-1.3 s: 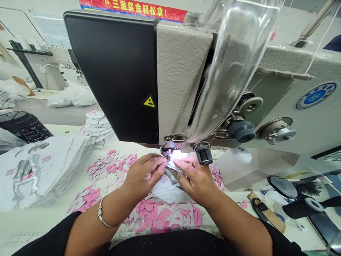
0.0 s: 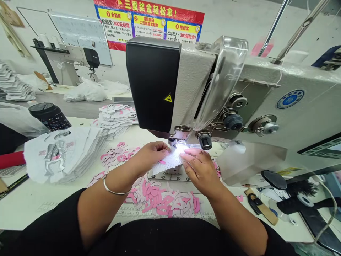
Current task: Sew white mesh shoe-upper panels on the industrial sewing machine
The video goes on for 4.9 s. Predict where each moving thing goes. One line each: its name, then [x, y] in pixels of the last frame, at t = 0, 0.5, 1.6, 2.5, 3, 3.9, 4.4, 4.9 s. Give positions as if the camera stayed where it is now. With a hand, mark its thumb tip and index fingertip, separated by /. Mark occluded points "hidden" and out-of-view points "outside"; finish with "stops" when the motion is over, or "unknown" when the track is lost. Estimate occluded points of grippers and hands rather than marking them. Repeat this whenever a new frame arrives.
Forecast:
small pink curved appliqué: hidden hidden [162, 149] [173, 152] [174, 157] [177, 155] stops
left hand: [172, 150]/[169, 154] [137, 143]/[137, 145] [161, 150]/[155, 151] [174, 153]/[168, 157] [176, 153]/[170, 151] [180, 151]/[176, 147] [179, 152]/[175, 146] [178, 154]/[174, 146]
right hand: [186, 163]/[181, 155] [192, 176]/[183, 171] [190, 163]/[183, 155] [187, 164]/[180, 158] [186, 164]/[176, 159] [187, 159]/[178, 156] [187, 157]/[179, 156] [188, 155]/[181, 154]

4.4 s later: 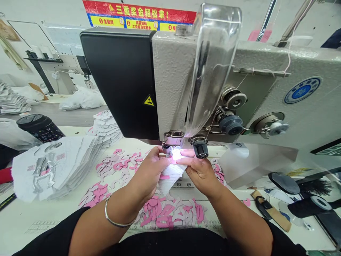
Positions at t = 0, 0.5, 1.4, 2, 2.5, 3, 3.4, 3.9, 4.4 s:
white mesh shoe-upper panel: [173, 171] [175, 169] [172, 167] [169, 162] [175, 156] [175, 157] [177, 157] [175, 157] [172, 174]
small pink curved appliqué: [173, 161] [172, 159] [173, 157] hidden hidden hidden hidden hidden [172, 171]
left hand: [176, 159]/[171, 152] [174, 160]/[171, 152] [173, 157]/[170, 151] [162, 157]/[158, 152] [163, 157]/[159, 158] [163, 153]/[157, 154] [163, 149]/[160, 152] [160, 149]/[156, 153] [165, 213]/[170, 202]
right hand: [185, 163]/[176, 163] [186, 161]/[178, 160] [187, 162]/[177, 159] [185, 166]/[174, 157] [182, 173]/[172, 160] [176, 173]/[172, 159] [175, 176]/[169, 165] [187, 173]/[177, 165] [193, 163]/[189, 168]

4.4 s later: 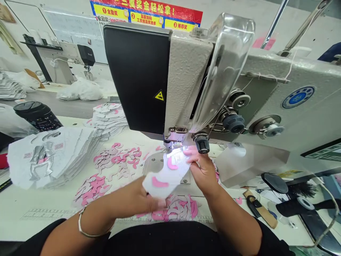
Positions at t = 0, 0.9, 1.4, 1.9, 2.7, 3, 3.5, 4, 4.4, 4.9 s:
white mesh shoe-upper panel: [172, 169] [180, 172] [182, 169] [171, 181] [167, 180] [167, 180] [165, 180] [164, 180] [165, 177] [165, 176]
small pink curved appliqué: [172, 166] [168, 177] [171, 174] [164, 180] [164, 186] [164, 186] [162, 186] [162, 184] [162, 181] [163, 179]
small pink curved appliqué: hidden hidden hidden [155, 158] [172, 161] [172, 161] [171, 160] [172, 158] [173, 157] [173, 155]
left hand: [163, 204]/[168, 195] [107, 176]/[107, 176] [107, 186]/[104, 189] [157, 156]/[153, 156] [172, 158]/[167, 162] [172, 158]/[167, 161] [171, 157]/[167, 160] [175, 153]/[168, 148] stops
right hand: [192, 160]/[188, 165] [204, 161]/[205, 156] [200, 160]/[198, 156] [185, 168]/[178, 162] [182, 170]/[174, 167] [181, 168]/[173, 161] [180, 168]/[172, 161] [180, 166]/[172, 160] [180, 165]/[174, 159] [181, 164]/[175, 158]

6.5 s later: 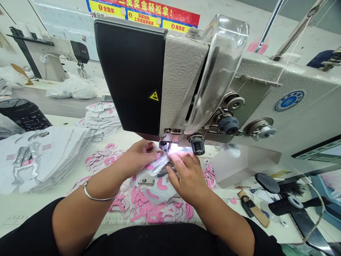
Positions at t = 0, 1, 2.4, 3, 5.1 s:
left hand: [162, 152]/[157, 150] [158, 160]/[165, 157] [156, 156]/[163, 155] [154, 155]/[161, 154] unknown
right hand: [169, 166]/[168, 154] [171, 166]/[168, 154] [170, 168]/[170, 155] [170, 167]/[170, 153] [189, 159]/[188, 159]

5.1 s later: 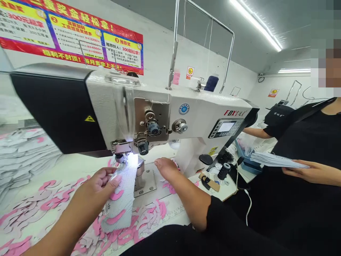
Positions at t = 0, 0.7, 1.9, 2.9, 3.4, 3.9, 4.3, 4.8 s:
white mesh shoe-upper panel: hidden [124, 198] [126, 191] [120, 187] [120, 189] [121, 188] [122, 179] [122, 178]
small pink curved appliqué: hidden [117, 219] [121, 200] [112, 194] [113, 194] [113, 194] hidden hidden
small pink curved appliqué: hidden [131, 185] [128, 173] [127, 170] [125, 171] [125, 171] [128, 168] [128, 168]
right hand: [154, 165]/[155, 165] [133, 182]/[136, 183] [134, 169]/[136, 170] [132, 171]/[128, 169] [132, 172]/[128, 171] [134, 173]/[128, 170] [138, 175]/[130, 169] [137, 174]/[130, 168]

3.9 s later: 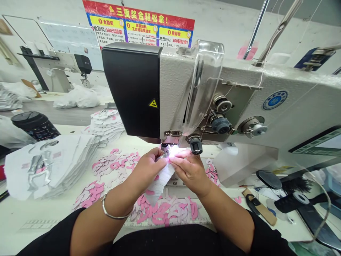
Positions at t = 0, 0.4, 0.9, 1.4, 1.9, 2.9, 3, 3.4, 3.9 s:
white mesh shoe-upper panel: [163, 174] [164, 166] [164, 166] [164, 167] [168, 164] [173, 159] stops
left hand: [170, 159]/[165, 161] [170, 155]/[169, 154] [170, 156]/[171, 154] [170, 157]/[170, 155] [165, 157]/[162, 152] [166, 168]/[175, 158] [165, 167]/[175, 158] stops
right hand: [175, 164]/[170, 160] [178, 167]/[171, 159] [178, 166]/[172, 158] [178, 163]/[173, 157] [178, 163]/[172, 156] [183, 163]/[175, 155] stops

